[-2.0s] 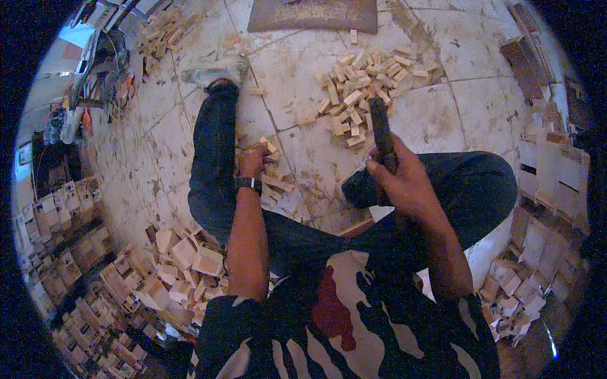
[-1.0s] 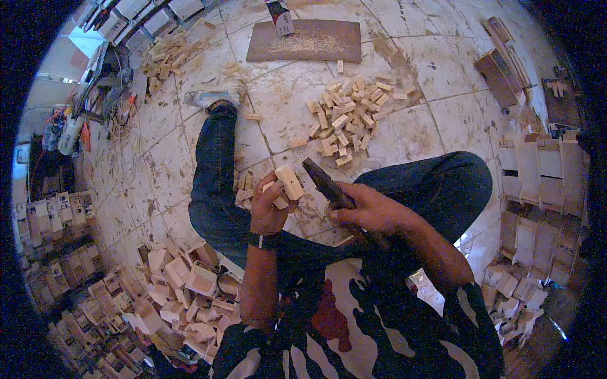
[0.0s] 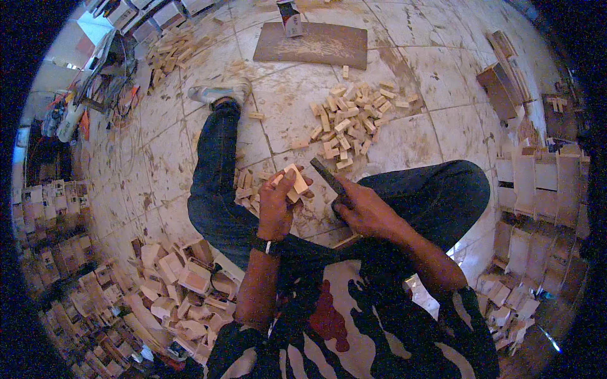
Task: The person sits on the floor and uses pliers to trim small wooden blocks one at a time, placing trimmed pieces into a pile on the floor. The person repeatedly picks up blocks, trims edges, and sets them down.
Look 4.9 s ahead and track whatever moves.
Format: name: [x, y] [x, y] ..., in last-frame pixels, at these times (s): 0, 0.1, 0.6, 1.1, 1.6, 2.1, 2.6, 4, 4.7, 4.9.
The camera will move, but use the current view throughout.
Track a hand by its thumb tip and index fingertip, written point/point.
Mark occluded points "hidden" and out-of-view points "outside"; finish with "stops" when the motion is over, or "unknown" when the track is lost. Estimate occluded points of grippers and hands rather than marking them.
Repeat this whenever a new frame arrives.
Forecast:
dark metal pliers: [338, 189] [339, 187] [335, 183] [348, 172] [331, 189] [331, 191] [324, 182] [327, 202] [324, 198] [324, 196]
pair of small wooden blocks: [294, 184] [296, 186] [296, 189] [296, 199] [290, 197] [293, 197] [289, 192] [287, 199] [291, 197] [290, 194]
left hand: [290, 173]/[300, 170] [287, 173]/[303, 172] [285, 176]/[305, 175] [282, 182]/[291, 178] [278, 180]/[290, 178] [280, 180]/[291, 176] [291, 182]/[290, 182] [294, 185]/[285, 185] [291, 182]/[286, 181] [291, 180]/[286, 179]
right hand: [340, 207]/[334, 176] [341, 204]/[336, 172] [344, 199]/[334, 166] [354, 184]/[352, 165] [339, 203]/[325, 175] [336, 208]/[326, 185] [337, 191]/[335, 178] [333, 223]/[315, 190] [331, 211]/[321, 190] [333, 208]/[325, 189]

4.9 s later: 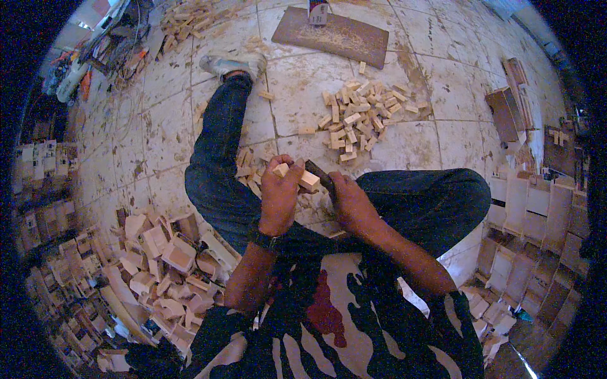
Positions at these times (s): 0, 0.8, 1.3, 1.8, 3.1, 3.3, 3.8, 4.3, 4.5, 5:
dark metal pliers: [328, 184] [370, 162] [378, 161] [356, 175] [340, 174] [340, 175] [340, 175] [343, 170] [339, 167] [342, 157]
pair of small wooden blocks: [298, 177] [315, 155] hidden hidden hidden hidden hidden hidden hidden hidden
pair of small wooden blocks: hidden hidden hidden [273, 132] [304, 137] [302, 137] [305, 138] [301, 133] [308, 133] [312, 133]
left hand: [302, 162]/[295, 161] [327, 148]/[312, 140] [271, 158]/[269, 150] [280, 136]/[271, 133] [309, 138]/[299, 126] [309, 138]/[299, 127] [311, 139]/[300, 130] [313, 137]/[299, 124] [311, 141]/[303, 123] [317, 135]/[311, 125]
right hand: [336, 198]/[330, 177] [355, 169]/[362, 156] [362, 163]/[369, 148] [345, 187]/[343, 170] [334, 194]/[333, 173] [332, 192]/[331, 170] [333, 193]/[331, 168] [335, 195]/[332, 175] [335, 184]/[335, 166] [348, 175]/[351, 154]

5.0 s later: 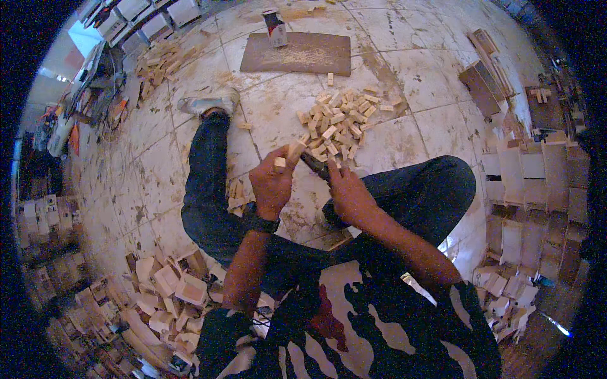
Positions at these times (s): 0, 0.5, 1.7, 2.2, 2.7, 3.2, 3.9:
dark metal pliers: [323, 172] [320, 190] [317, 188] [335, 177] [354, 168] [353, 164] [342, 175]
pair of small wooden blocks: [289, 156] [279, 163] [278, 158] [262, 158] [314, 132] hidden hidden
left hand: [294, 157]/[287, 148] [283, 164]/[276, 157] [285, 159]/[275, 151] [270, 156]/[262, 150] [317, 136]/[314, 133] [242, 193]/[238, 191] [264, 156]/[264, 159]
right hand: [332, 188]/[331, 167] [315, 210]/[308, 192] [318, 204]/[315, 190] [326, 193]/[326, 180] [340, 174]/[342, 167] [340, 170]/[342, 165] [329, 184]/[333, 176]

